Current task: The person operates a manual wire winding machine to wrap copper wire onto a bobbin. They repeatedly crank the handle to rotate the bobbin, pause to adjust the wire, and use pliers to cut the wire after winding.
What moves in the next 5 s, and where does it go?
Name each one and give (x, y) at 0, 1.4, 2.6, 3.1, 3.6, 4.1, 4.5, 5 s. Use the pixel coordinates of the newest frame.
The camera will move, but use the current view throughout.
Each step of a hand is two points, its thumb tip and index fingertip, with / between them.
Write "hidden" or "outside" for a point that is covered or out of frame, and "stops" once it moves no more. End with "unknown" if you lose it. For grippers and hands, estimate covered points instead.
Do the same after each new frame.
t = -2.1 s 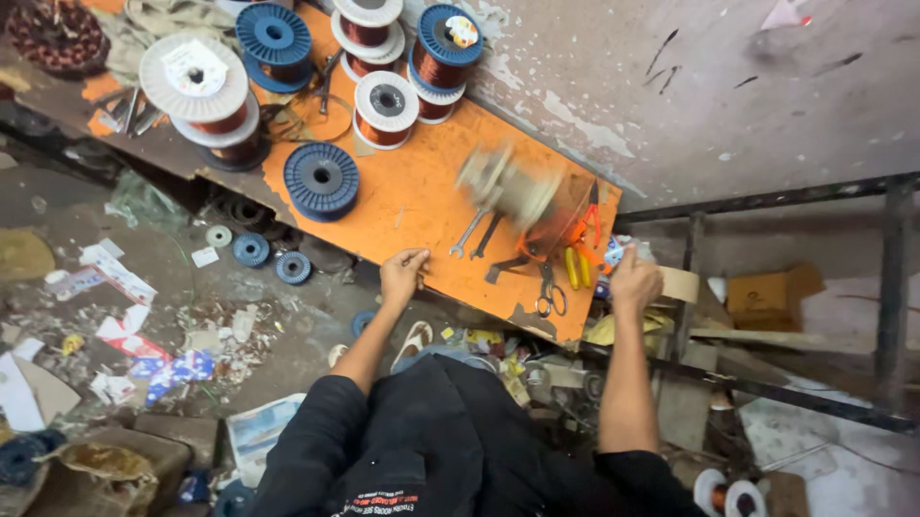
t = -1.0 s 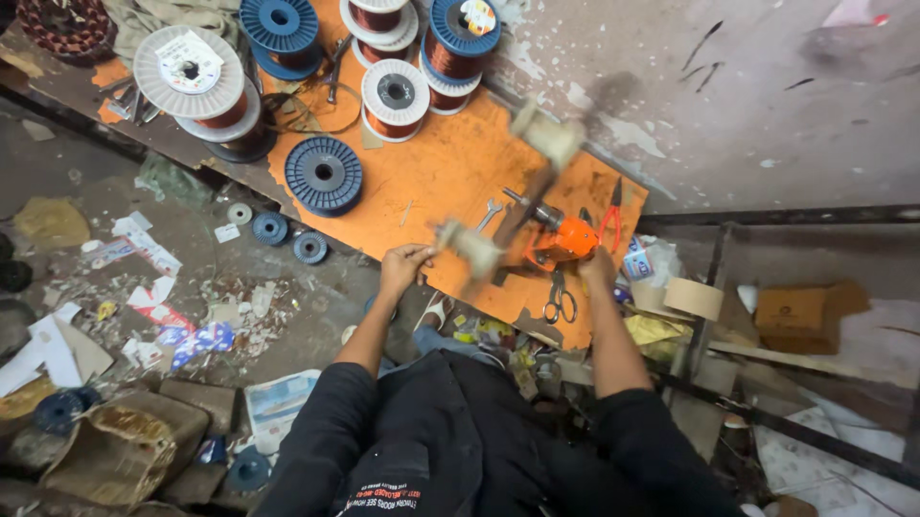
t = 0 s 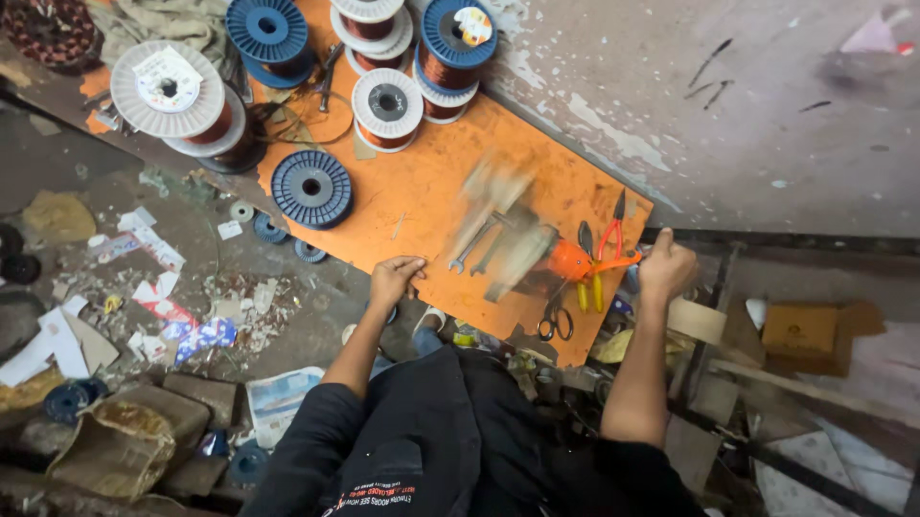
winding arm with two cream bobbins: (510, 234) hidden (531, 207) (507, 191) (504, 163) (509, 199) (521, 213) (512, 216)
orange winder crank handle: (621, 261) hidden (613, 291) (599, 224) (554, 265) (591, 276) (622, 262) (584, 265)
copper wire coil: hidden hidden hidden (466, 175) (474, 155) (473, 173) (488, 191) (478, 202)
left hand: (419, 262)/(423, 263) (401, 263)/(404, 261) (422, 255)/(425, 257) (400, 260)/(403, 259) (404, 249)/(407, 250) (406, 256)/(410, 257) (409, 262)/(412, 265) (413, 260)/(417, 262)

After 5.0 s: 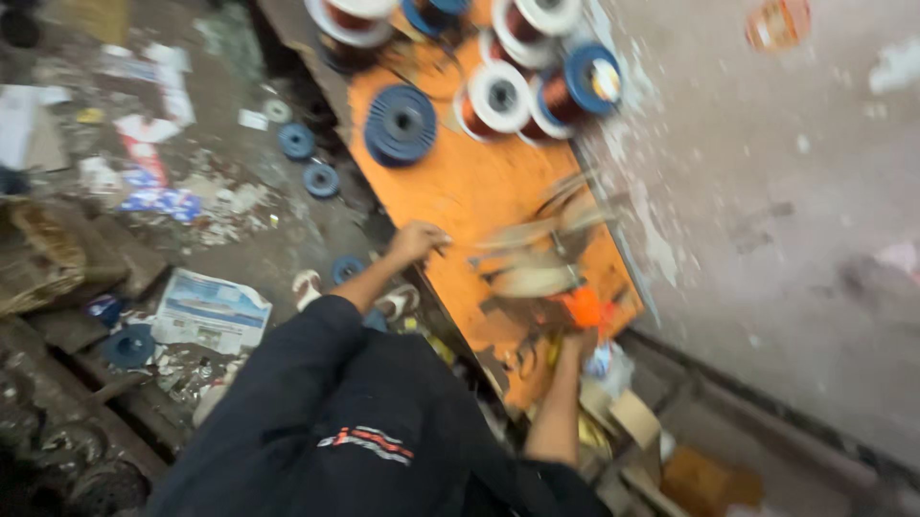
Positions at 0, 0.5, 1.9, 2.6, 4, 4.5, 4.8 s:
winding arm with two cream bobbins: (543, 256) (569, 224) (573, 244) (544, 234) (547, 256) (549, 258) (551, 249)
orange winder crank handle: (578, 330) (571, 337) (570, 339) (606, 323) (610, 351) (610, 314) (568, 328)
copper wire coil: (532, 225) (555, 194) (564, 214) (530, 200) (537, 231) (537, 223) (537, 219)
right hand: (576, 302)/(572, 321) (571, 330)/(570, 344) (567, 339)/(555, 355) (661, 307)/(648, 327) (655, 344)/(635, 359) (611, 299)/(611, 311) (569, 317)/(563, 326)

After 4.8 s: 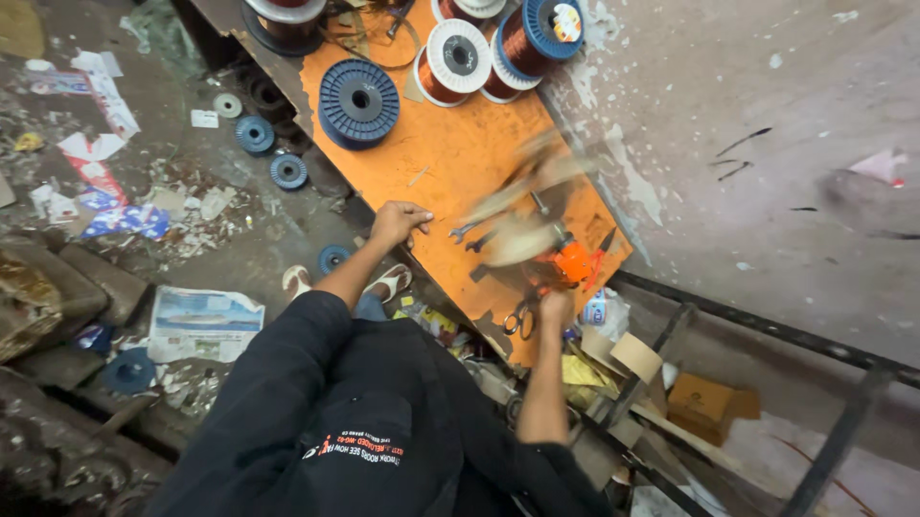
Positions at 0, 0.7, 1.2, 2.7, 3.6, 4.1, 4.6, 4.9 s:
winding arm with two cream bobbins: (529, 211) (543, 209) (541, 212) (532, 216) (542, 210) (526, 188) (541, 190) (530, 190)
orange winder crank handle: (558, 287) (600, 302) (597, 268) (595, 271) (593, 309) (595, 243) (550, 290) (578, 290)
copper wire coil: (510, 184) (527, 179) (527, 186) (518, 194) (532, 178) (510, 164) (522, 160) (513, 168)
right hand: (557, 276)/(552, 285) (645, 290)/(627, 307) (596, 249)/(597, 257) (600, 251)/(595, 265) (635, 302)/(624, 321) (610, 222)/(607, 245) (554, 287)/(547, 309) (605, 285)/(592, 298)

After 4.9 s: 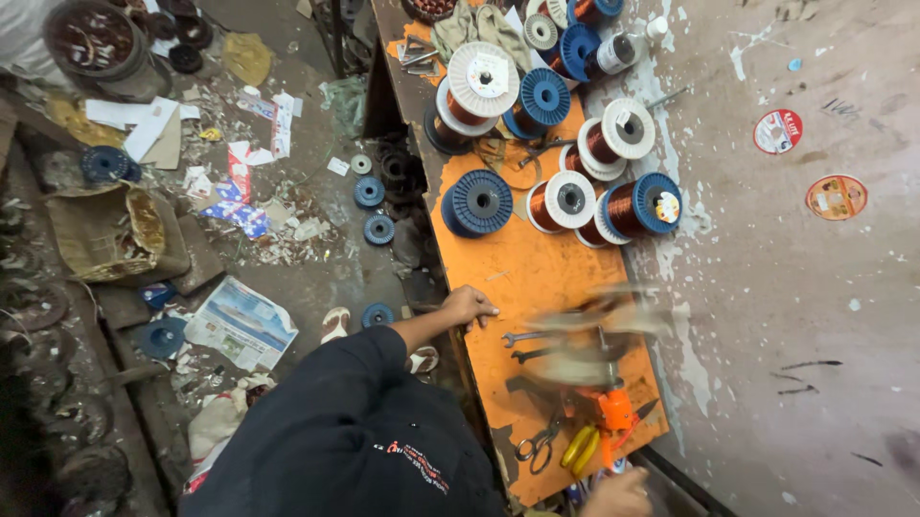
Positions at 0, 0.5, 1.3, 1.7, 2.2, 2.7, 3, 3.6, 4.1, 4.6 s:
winding arm with two cream bobbins: (597, 337) (594, 339) (616, 355) (592, 345) (603, 336) (600, 338) (598, 336) (584, 328) (605, 357) (600, 356)
orange winder crank handle: (609, 452) (643, 425) (616, 466) (636, 438) (588, 426) (603, 447) (632, 449) (592, 413) (584, 453) (622, 468)
copper wire coil: (589, 312) (590, 312) (621, 319) (589, 316) (597, 301) (592, 303) (596, 308) (575, 298) (597, 318) (595, 318)
left hand: (495, 311)/(491, 313) (495, 305)/(491, 310) (512, 314)/(509, 320) (491, 309)/(487, 312) (495, 307)/(490, 311) (493, 307)/(489, 311) (492, 307)/(487, 310) (484, 302)/(477, 305) (498, 310)/(496, 314) (502, 312)/(498, 317)
right hand: (640, 459)/(620, 468) (691, 428)/(671, 442) (638, 482)/(622, 503) (693, 430)/(677, 451) (584, 414)/(583, 424) (628, 454)/(612, 471) (687, 449)/(672, 466) (586, 382)/(587, 390) (580, 454)/(583, 449) (665, 474)/(639, 485)

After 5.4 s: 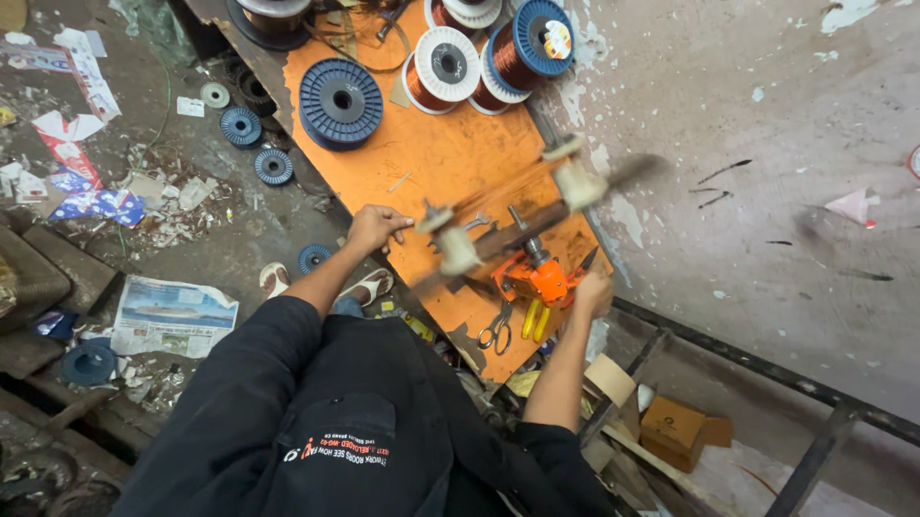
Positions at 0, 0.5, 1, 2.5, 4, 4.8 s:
orange winder crank handle: (579, 280) (561, 291) (538, 293) hidden hidden hidden
copper wire coil: (500, 187) (506, 179) (497, 176) (515, 189) (525, 168) (543, 172)
left hand: (410, 221)/(408, 226) (409, 220)/(406, 226) (404, 221)/(399, 229) (481, 225)/(484, 193) (409, 35)/(409, 37) outside
right hand: (602, 259)/(595, 275) (547, 264)/(552, 271) (529, 272)/(534, 285) (526, 162)/(531, 178) (530, 154)/(537, 172) (560, 156)/(564, 157)

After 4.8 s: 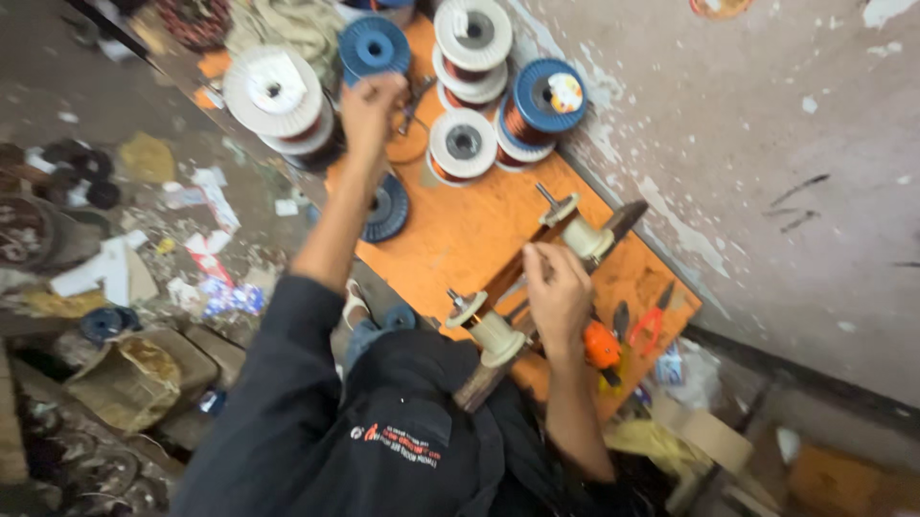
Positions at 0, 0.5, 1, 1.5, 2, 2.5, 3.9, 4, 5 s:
winding arm with two cream bobbins: (546, 294) (502, 299) (509, 311) stops
copper wire coil: (513, 266) (455, 299) (463, 289) (466, 293) (475, 278) (494, 284) (496, 272) (496, 273) (504, 287)
left hand: (408, 87)/(406, 87) (455, 248)/(461, 240) (457, 270)/(455, 264) (451, 269)/(451, 267) (469, 300)/(457, 286) (485, 304)/(492, 293) (478, 296)/(493, 281) (476, 292)/(490, 280) (516, 287)/(524, 275)
right hand: (528, 245)/(535, 243) (454, 264)/(462, 234) (474, 300)/(488, 271) (482, 281)/(482, 270) (506, 276)/(490, 257) (506, 283)/(495, 274) (515, 283)/(502, 261) (522, 284)/(512, 266) (534, 297)/(536, 288)

